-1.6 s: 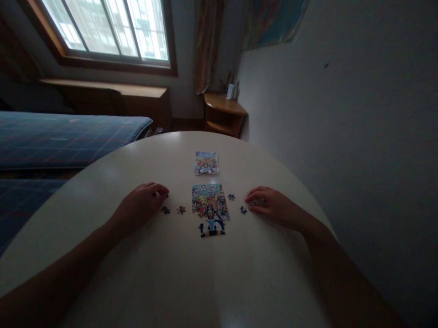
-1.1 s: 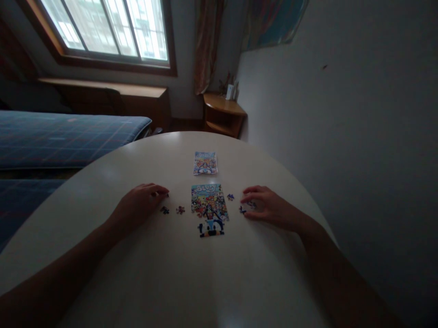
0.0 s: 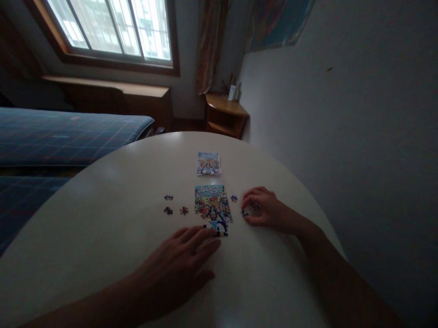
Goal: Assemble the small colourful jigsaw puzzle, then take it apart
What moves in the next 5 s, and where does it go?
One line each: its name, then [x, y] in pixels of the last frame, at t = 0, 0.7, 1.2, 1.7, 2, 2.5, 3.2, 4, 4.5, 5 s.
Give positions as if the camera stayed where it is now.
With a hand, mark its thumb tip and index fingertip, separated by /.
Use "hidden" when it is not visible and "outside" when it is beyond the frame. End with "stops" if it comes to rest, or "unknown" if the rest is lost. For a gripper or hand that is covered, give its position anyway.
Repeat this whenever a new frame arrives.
dark blue jigsaw piece: [245, 213] [207, 221] [209, 217] [206, 218] [206, 219] [220, 225] hidden hidden hidden hidden
pale multicoloured jigsaw piece: [253, 203] [253, 203] [253, 203] [253, 203] [253, 203] [253, 203] [253, 203] [253, 203] [252, 205] [244, 209]
left hand: [210, 270]/[223, 246] [207, 286]/[223, 256] [206, 282]/[224, 256] [206, 283]/[226, 254] [203, 283]/[226, 254] [205, 283]/[223, 254] [209, 275]/[221, 241] [207, 260]/[221, 233] stops
right hand: [247, 217]/[243, 211] [210, 226]/[208, 218] [216, 232]/[210, 220] [219, 236]/[205, 225] [220, 240]/[205, 228] [226, 230]/[218, 229] [248, 212]/[243, 199] [252, 209]/[245, 198] [257, 209]/[252, 205] [241, 213]/[239, 207]

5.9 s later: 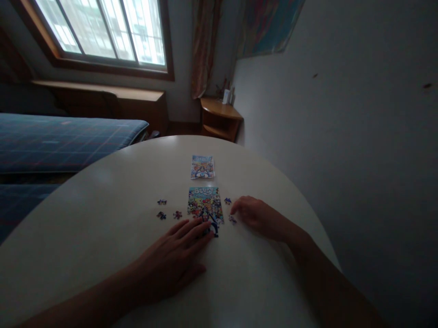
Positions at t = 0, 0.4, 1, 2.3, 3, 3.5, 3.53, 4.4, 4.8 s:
pale multicoloured jigsaw piece: [233, 220] [232, 219] [231, 220] [204, 222] [192, 218] [193, 224] stops
left hand: [202, 265]/[216, 236] [200, 265]/[216, 235] [202, 265]/[217, 236] [195, 224]/[199, 218] [184, 217]/[190, 216] [185, 218]/[191, 219] [186, 219]/[191, 219] [190, 225]/[194, 224] [192, 224]/[196, 224]
right hand: [242, 215]/[231, 216] [233, 223]/[228, 219] [236, 223]/[229, 217] [203, 230]/[205, 215] [202, 235]/[198, 212] [207, 238]/[202, 222] [207, 238]/[202, 222] [208, 237]/[202, 222] [207, 238]/[199, 220]

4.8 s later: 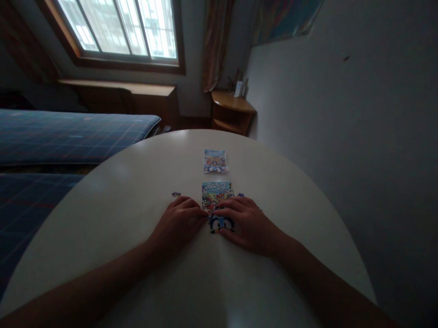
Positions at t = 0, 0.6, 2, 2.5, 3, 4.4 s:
reddish jigsaw piece: [191, 207] [191, 207] [193, 209] [194, 210] [200, 209] [239, 221]
left hand: [205, 217]/[209, 217] [185, 202]/[187, 197] [191, 208]/[194, 209] [192, 209]/[193, 210] [196, 209]/[199, 205] [211, 240]/[221, 235]
right hand: [221, 231]/[213, 214] [235, 214]/[228, 200] [257, 209]/[257, 208] [257, 208]/[256, 207] [255, 210]/[255, 207] [242, 225]/[241, 223]

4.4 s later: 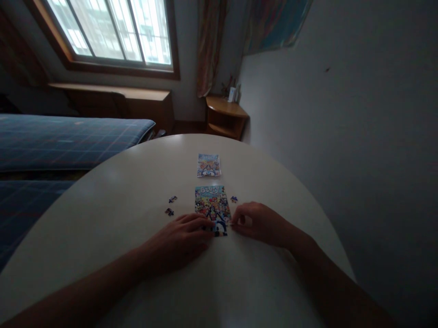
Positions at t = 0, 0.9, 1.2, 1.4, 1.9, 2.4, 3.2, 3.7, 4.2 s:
right hand: [235, 227]/[234, 226] [234, 232]/[233, 229] [233, 233]/[232, 227] [232, 234]/[231, 228] [230, 239]/[227, 229] [233, 239]/[229, 233] [233, 237]/[230, 230] [233, 234]/[232, 231] [235, 222]/[228, 224]

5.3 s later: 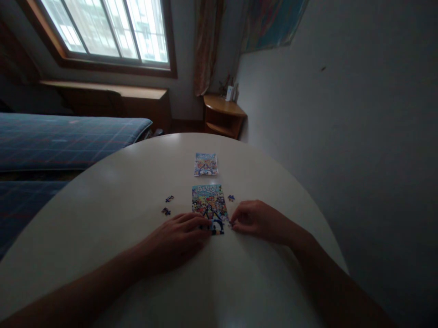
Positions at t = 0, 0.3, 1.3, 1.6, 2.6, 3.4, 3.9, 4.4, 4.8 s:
blue and white jigsaw piece: hidden [245, 208] [240, 212] [229, 222] [226, 227] [226, 230] [228, 235] stops
reddish jigsaw piece: [231, 224] [237, 231] stops
right hand: [235, 228]/[232, 226] [247, 215]/[246, 213] [242, 212]/[242, 213] [230, 221]/[234, 224] [230, 231]/[225, 226] [233, 237]/[226, 237] [233, 239]/[230, 233] stops

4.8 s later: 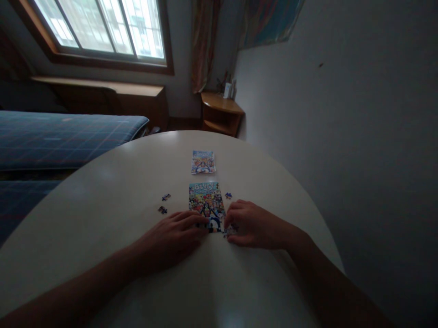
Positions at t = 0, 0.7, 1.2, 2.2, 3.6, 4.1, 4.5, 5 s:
blue and white jigsaw piece: [226, 233] [226, 234] [226, 234] [224, 233] [205, 217] [198, 220] [199, 218] [243, 199]
left hand: [198, 240]/[209, 235] [197, 240]/[208, 235] [197, 240]/[208, 235] [198, 239]/[209, 234] [176, 215]/[179, 216] [191, 221]/[196, 220] [187, 218]/[189, 218] [159, 212]/[163, 208]
right hand: [231, 239]/[227, 231] [237, 238]/[228, 229] [237, 237]/[228, 231] [233, 237]/[226, 233] [208, 220]/[205, 217] [201, 223]/[199, 220] [205, 220]/[201, 217] [245, 198]/[242, 197]

